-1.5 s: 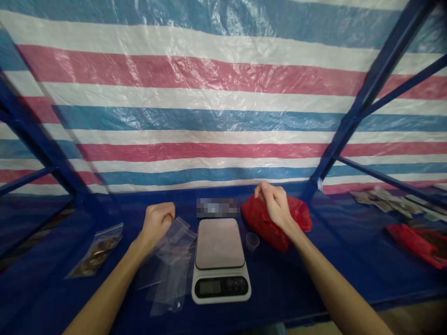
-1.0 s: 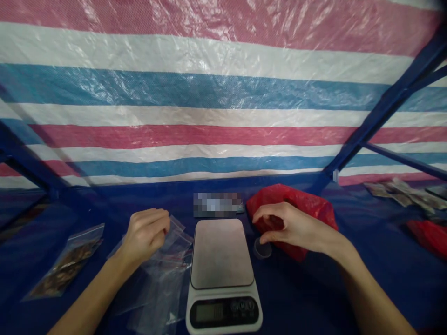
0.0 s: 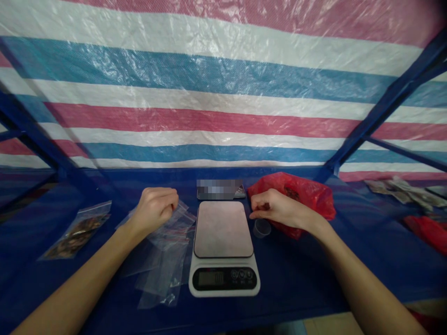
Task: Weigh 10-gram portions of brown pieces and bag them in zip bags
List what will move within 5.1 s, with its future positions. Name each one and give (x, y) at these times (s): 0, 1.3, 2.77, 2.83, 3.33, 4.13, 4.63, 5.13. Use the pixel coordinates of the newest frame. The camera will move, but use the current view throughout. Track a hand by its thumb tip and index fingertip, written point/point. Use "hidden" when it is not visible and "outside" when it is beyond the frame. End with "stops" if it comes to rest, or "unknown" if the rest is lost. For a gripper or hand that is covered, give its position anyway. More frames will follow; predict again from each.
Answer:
left hand: (169, 200)/(173, 212) (170, 206)/(176, 218) (180, 208)/(181, 227) (179, 208)/(181, 227) (170, 204)/(174, 216) (170, 204)/(175, 216) (172, 204)/(177, 215) (174, 203)/(179, 215)
right hand: (249, 217)/(258, 220) (264, 189)/(264, 195) unknown

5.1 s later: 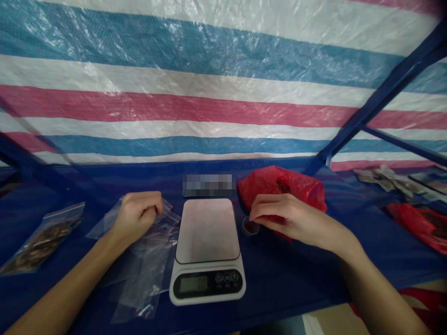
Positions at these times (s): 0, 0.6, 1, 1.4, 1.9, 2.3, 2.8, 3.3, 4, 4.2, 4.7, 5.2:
red plastic bag: (282, 194) (282, 194) (282, 194) (282, 194) (282, 194) (282, 194) (282, 194) (282, 194) (282, 194) (282, 194) (282, 199) (296, 192)
right hand: (259, 219)/(254, 224) (279, 187)/(278, 187) (282, 200)/(272, 193) (274, 195)/(264, 196) (275, 192)/(273, 188) (254, 223)/(251, 232) (255, 226)/(249, 233) (298, 184)/(286, 187) (286, 211)/(273, 198) (294, 203)/(285, 198) (299, 222)/(293, 225) (314, 199)/(303, 203)

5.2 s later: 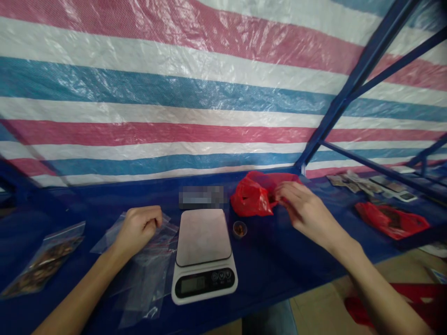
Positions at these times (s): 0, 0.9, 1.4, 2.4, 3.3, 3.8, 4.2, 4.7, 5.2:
red plastic bag: (262, 194) (252, 208) stops
right hand: (285, 201)/(277, 204) (254, 207)/(251, 212) (260, 198)/(257, 207) (263, 186)/(259, 183) (240, 223)/(242, 232) (242, 226)/(241, 237) (237, 229)/(232, 236) (246, 228)/(241, 230) (245, 236)/(236, 229)

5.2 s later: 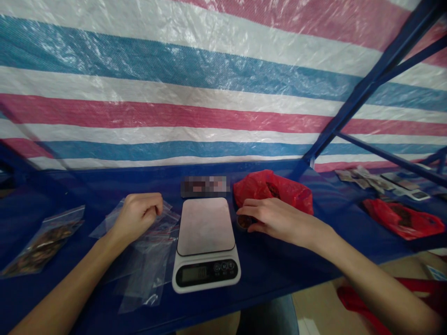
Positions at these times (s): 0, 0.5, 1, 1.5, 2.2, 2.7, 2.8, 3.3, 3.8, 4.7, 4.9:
right hand: (249, 228)/(241, 221) (271, 194)/(266, 197) (262, 197)/(254, 200) (270, 188)/(262, 193) (259, 195)/(255, 198) (244, 223)/(244, 224) (250, 213)/(249, 221) (268, 207)/(256, 204) unknown

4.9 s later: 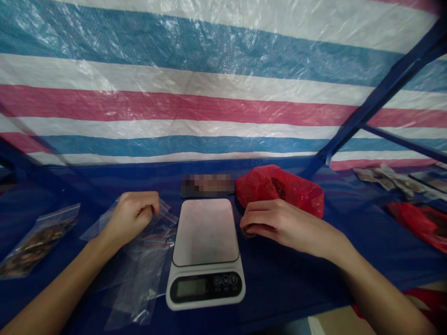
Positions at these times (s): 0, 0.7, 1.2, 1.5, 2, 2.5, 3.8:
small clear plastic cup: (249, 229) (249, 229) (249, 229) (249, 229) (249, 229) (250, 222) (205, 224)
left hand: (146, 209)/(152, 219) (146, 210)/(152, 220) (144, 209)/(151, 219) (145, 211)/(153, 220) (140, 211)/(148, 219) (142, 211)/(149, 219) (151, 200)/(159, 210)
right hand: (246, 232)/(241, 237) (250, 232)/(239, 231) (252, 271)/(243, 269) (261, 299)/(233, 280) (258, 244)/(243, 216) (251, 228)/(237, 197) (262, 164)/(249, 155)

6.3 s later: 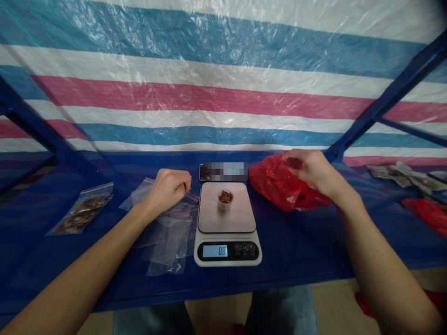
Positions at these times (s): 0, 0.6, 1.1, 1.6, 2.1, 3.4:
pinch of brown pieces: (293, 163) (288, 161) (222, 189) (222, 191) stops
right hand: (287, 168)/(281, 168) (288, 166)/(285, 163) (225, 194)/(219, 197) (226, 198)/(219, 200) (239, 182)/(235, 186) (229, 193)/(226, 196)

